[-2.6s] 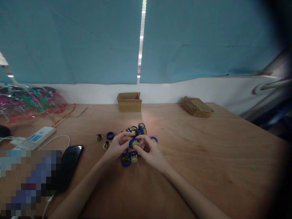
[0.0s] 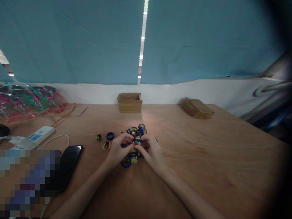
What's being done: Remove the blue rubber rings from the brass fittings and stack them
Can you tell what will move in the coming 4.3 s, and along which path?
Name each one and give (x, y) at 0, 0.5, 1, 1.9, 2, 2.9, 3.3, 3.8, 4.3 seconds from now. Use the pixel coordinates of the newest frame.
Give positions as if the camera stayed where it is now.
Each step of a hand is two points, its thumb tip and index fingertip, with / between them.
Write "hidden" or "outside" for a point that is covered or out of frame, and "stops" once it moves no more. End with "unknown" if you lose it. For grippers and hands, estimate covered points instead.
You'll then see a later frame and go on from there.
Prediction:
blue rubber ring: (138, 141) (137, 140) (137, 140) (137, 140) (137, 141) (132, 140) (110, 130) (110, 134) (110, 134)
brass fitting: (138, 142) (137, 142) (138, 141) (137, 139) (137, 138) (139, 140) (142, 137) (140, 139) (143, 140)
left hand: (135, 144)/(134, 140) (134, 142)/(132, 140) (133, 143)/(132, 141) (134, 143)/(132, 140) (133, 143)/(132, 140) (131, 138)/(130, 137) (109, 128)/(109, 129) (108, 132)/(107, 133) (113, 128)/(113, 127)
right hand: (138, 145)/(141, 141) (139, 145)/(140, 139) (138, 144)/(141, 139) (138, 144)/(141, 140) (138, 144)/(140, 141) (143, 139)/(143, 138) (145, 137)/(145, 137) (143, 139)/(143, 139) (146, 139)/(146, 140)

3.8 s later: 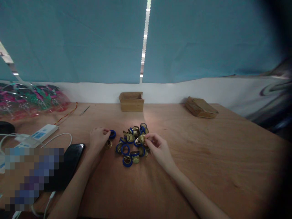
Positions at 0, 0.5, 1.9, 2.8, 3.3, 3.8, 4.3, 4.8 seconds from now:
left hand: (110, 131)/(109, 132) (115, 127)/(115, 126) (138, 142)/(140, 138) (139, 143)/(139, 138) (138, 143)/(140, 139) (138, 143)/(139, 140) (140, 146)/(142, 142) (141, 146)/(143, 144)
right hand: (145, 138)/(145, 139) (148, 138)/(148, 140) (141, 147)/(140, 146) (141, 146)/(143, 148) (140, 148)/(144, 148) (143, 147)/(142, 147) (143, 148)/(148, 155) (144, 149)/(149, 156)

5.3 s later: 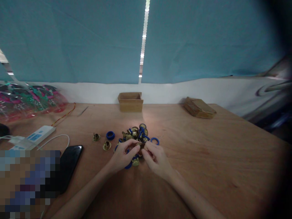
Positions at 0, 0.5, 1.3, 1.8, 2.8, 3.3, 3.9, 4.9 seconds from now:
brass fitting: (139, 144) (137, 141) (131, 137) (107, 122) (99, 130) (104, 130) stops
left hand: (139, 146)/(142, 146) (135, 140)/(138, 136) (130, 134)/(132, 134) (111, 124)/(107, 118) (103, 131)/(101, 128) (106, 131)/(106, 128) (109, 128)/(110, 123) (129, 138)/(128, 130)
right hand: (143, 149)/(149, 158) (156, 132)/(156, 137) (164, 135)/(161, 135) (152, 136)/(150, 138) (149, 141)/(146, 141) (148, 142)/(145, 143) (145, 143)/(145, 146) (143, 144)/(145, 149)

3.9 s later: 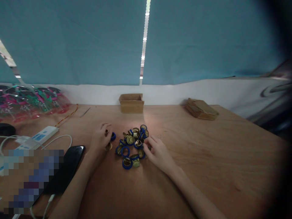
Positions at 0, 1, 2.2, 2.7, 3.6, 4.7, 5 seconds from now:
brass fitting: (130, 140) (129, 135) (136, 145) (136, 144) (107, 126) (113, 128) (113, 128)
left hand: (111, 129)/(111, 124) (130, 139)/(129, 131) (134, 142)/(138, 138) (137, 145)/(140, 138) (108, 127)/(108, 123) (132, 139)/(131, 134) (129, 138)/(129, 133)
right hand: (146, 144)/(145, 147) (144, 145)/(146, 150) (138, 151)/(138, 146) (138, 152)/(137, 149) (142, 147)/(140, 148) (150, 141)/(149, 143) (148, 142)/(148, 145)

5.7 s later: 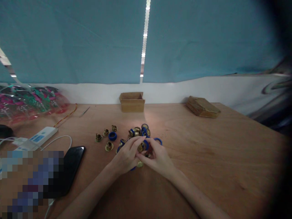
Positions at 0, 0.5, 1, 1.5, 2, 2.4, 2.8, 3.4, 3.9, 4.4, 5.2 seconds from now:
brass fitting: (142, 147) (144, 143) (144, 144) (144, 143) (144, 144) (144, 142) (144, 143) (144, 143) (143, 141) stops
left hand: (142, 152)/(145, 138) (142, 151)/(145, 136) (140, 146)/(142, 140) (139, 146)/(142, 140) (139, 146)/(143, 139) (140, 146)/(143, 139) (138, 146)/(143, 139) (141, 148)/(140, 141) (141, 147)/(138, 142) (141, 148)/(139, 143) (138, 145)/(138, 139)
right hand: (139, 154)/(141, 143) (146, 146)/(143, 137) (146, 148)/(145, 138) (148, 146)/(147, 137) (148, 145)/(146, 139) (149, 145)/(147, 138) (148, 145)/(147, 141) (146, 146)/(145, 141) (145, 146)/(145, 139) (145, 145)/(147, 139) (147, 144)/(148, 139)

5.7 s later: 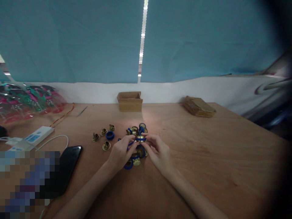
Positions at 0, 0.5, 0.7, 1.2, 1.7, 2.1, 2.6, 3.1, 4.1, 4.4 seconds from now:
blue rubber ring: (141, 139) (140, 140) (140, 141) (141, 142) (140, 143) (140, 142) (140, 140) (124, 131) (110, 133) (110, 133)
left hand: (136, 143)/(136, 138) (136, 144)/(135, 141) (137, 145)/(136, 143) (137, 146)/(136, 145) (136, 146)/(135, 148) (135, 144)/(134, 144) (138, 145)/(135, 145) (121, 131)/(121, 130) (108, 133)/(105, 138) (109, 130)/(105, 136)
right hand: (145, 144)/(145, 139) (144, 143)/(144, 138) (144, 144)/(144, 139) (145, 144)/(144, 140) (144, 144)/(143, 141) (144, 140)/(144, 139) (148, 135)/(151, 135) (151, 134)/(154, 135) (148, 136)/(151, 137) (148, 136)/(151, 137)

